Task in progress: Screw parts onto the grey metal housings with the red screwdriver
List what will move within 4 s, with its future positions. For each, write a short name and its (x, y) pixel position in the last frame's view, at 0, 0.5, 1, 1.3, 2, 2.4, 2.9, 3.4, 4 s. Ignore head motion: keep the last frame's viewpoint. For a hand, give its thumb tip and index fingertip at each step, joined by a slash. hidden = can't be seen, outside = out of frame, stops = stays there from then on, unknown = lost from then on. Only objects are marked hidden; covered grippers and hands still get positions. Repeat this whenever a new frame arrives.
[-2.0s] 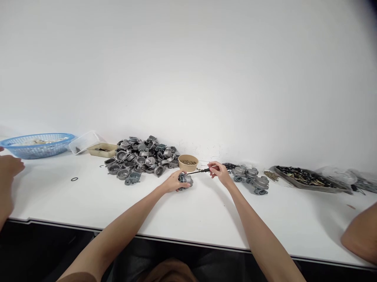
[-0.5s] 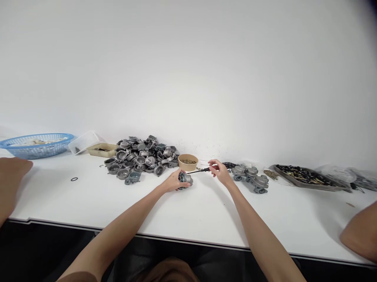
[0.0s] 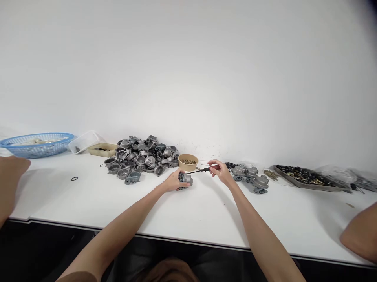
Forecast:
red-handled screwdriver: (204, 170) (204, 170) (203, 170) (204, 171) (203, 170) (203, 170) (200, 171) (196, 177) hidden
grey metal housing assembly: (185, 181) (185, 181) (185, 181) (186, 181) (183, 175) (183, 175) (179, 170) (183, 173) (189, 172)
left hand: (191, 185)/(185, 175) (191, 185)/(185, 175) (190, 185)/(185, 175) (190, 186)/(185, 175) (187, 181)/(185, 169) (185, 182)/(185, 170) (183, 174)/(181, 165) (187, 178)/(187, 167) (192, 178)/(189, 167)
right hand: (209, 168)/(209, 165) (209, 168)/(208, 165) (209, 167)/(208, 166) (209, 166)/(210, 170) (208, 165)/(210, 169) (208, 166)/(212, 172) (202, 172)/(202, 173) (195, 172)/(194, 166) (189, 175)/(191, 162)

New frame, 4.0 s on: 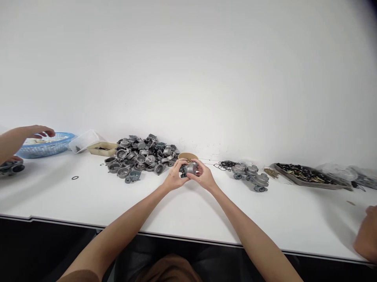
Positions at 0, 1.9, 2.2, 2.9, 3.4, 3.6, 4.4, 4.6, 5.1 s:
grey metal housing assembly: (188, 170) hidden (243, 180) stops
left hand: (192, 176)/(189, 165) (186, 183)/(189, 183) (186, 183)/(189, 184) (187, 183)/(189, 184) (187, 183)/(190, 185) (187, 184)/(190, 185) (187, 187)/(190, 188) stops

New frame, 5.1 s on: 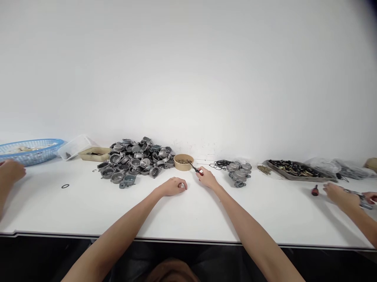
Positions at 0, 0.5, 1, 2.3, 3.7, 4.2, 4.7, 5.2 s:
red-handled screwdriver: (196, 170) (198, 171) (203, 176) hidden (207, 179) stops
left hand: (183, 189)/(186, 190) (183, 161)/(186, 161) (190, 163)/(187, 162) (194, 167)/(192, 165) (187, 176)/(191, 176) (189, 177)/(189, 176) (191, 176)/(190, 174) (190, 177)/(192, 175)
right hand: (197, 173)/(198, 174) (199, 174)/(199, 174) (209, 181)/(207, 178) (190, 171)/(189, 165) (190, 177)/(186, 172) (188, 178)/(187, 177) (188, 174)/(190, 173) (189, 174)/(190, 171)

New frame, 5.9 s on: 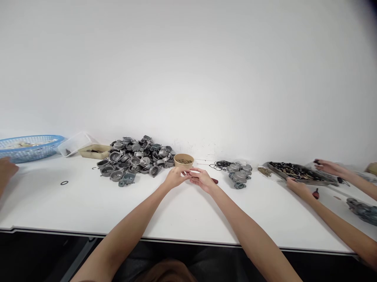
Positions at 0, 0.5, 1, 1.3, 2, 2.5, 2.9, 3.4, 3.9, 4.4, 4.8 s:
left hand: (191, 176)/(192, 173) (190, 176)/(192, 174) (189, 177)/(192, 176) (189, 177)/(192, 178) (188, 178)/(192, 176) (189, 179)/(191, 176) (190, 177)/(190, 175) (189, 177)/(190, 174) (189, 177)/(191, 176) (151, 158)/(150, 153) (149, 161)/(147, 157)

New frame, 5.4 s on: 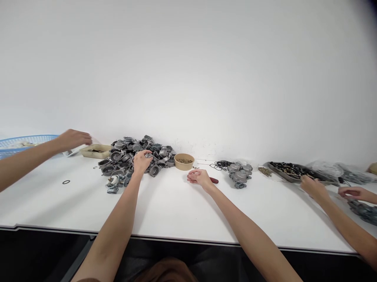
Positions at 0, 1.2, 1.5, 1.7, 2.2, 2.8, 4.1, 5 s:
grey metal housing cover: (148, 157) (183, 184) (183, 184) (183, 185) (183, 184) (182, 184) (182, 178) (183, 176)
left hand: (152, 157)/(152, 153) (187, 178)/(185, 172) (188, 179)/(187, 171) (188, 180)/(188, 172) (186, 180)/(188, 174) (186, 179)/(187, 173) (183, 172)/(183, 166) (183, 170)/(182, 166)

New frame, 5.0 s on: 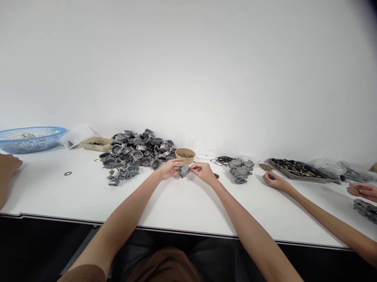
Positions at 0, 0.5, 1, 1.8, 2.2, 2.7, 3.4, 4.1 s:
grey metal housing cover: (184, 170) (179, 161) (181, 162) (179, 164) (180, 164) (182, 163) stops
left hand: (184, 165)/(184, 160) (176, 159)/(179, 155) (177, 161)/(181, 156) (178, 160)/(178, 156) (176, 160)/(177, 155) (178, 160)/(177, 153) (182, 161)/(181, 154) (184, 161)/(181, 153)
right hand: (191, 169)/(189, 169) (199, 170)/(196, 167) (184, 175)/(182, 178) (190, 175)/(189, 179) (192, 174)/(188, 175) (186, 169)/(187, 169) stops

